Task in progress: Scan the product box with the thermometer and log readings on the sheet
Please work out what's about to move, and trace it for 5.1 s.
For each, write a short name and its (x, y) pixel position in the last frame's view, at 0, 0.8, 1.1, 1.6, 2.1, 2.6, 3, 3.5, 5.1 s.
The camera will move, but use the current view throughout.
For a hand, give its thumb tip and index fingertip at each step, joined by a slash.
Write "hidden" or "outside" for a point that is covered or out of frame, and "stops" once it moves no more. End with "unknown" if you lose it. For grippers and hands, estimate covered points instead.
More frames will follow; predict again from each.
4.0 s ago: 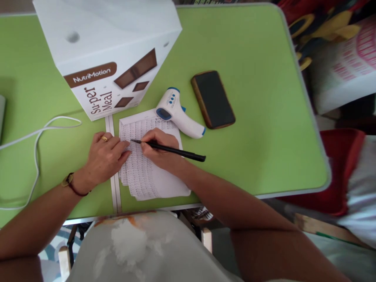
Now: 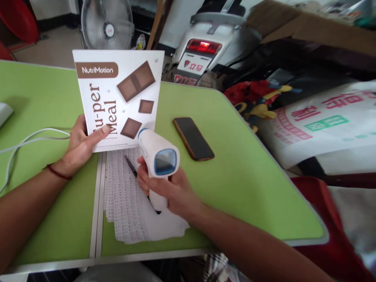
white and blue infrared thermometer: hidden (147, 167) (147, 169) (147, 170) (146, 170) (147, 169) (147, 169) (147, 169) (161, 141)
white NutriMotion product box: (118, 100) (131, 114) (128, 116) (129, 118) (130, 118) (130, 118) (130, 118) (130, 117) hidden
left hand: (111, 128)/(100, 116) (118, 139)/(105, 123) stops

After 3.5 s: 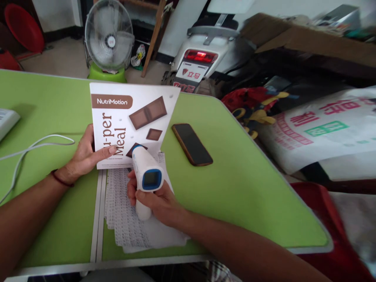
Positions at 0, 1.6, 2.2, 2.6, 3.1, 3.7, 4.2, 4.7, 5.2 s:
black pen: (138, 182) (138, 182) (153, 172) (149, 175) (165, 176) (163, 167) (162, 166) stops
white and blue infrared thermometer: (147, 176) (161, 148) stops
white NutriMotion product box: (132, 125) hidden (120, 104) stops
right hand: (131, 193)/(135, 190) (146, 165)/(150, 159) (152, 163)/(138, 164) (151, 169)/(135, 164) (155, 170)/(139, 167) (141, 165)/(140, 162) (139, 164)/(138, 163) stops

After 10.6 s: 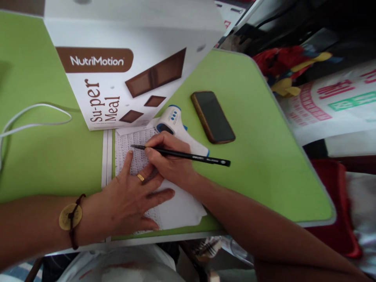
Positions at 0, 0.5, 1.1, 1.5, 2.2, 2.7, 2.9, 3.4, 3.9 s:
black pen: (179, 154) (181, 154) (177, 155) (176, 156) (178, 156) (179, 156) (180, 156) (181, 155) (186, 151)

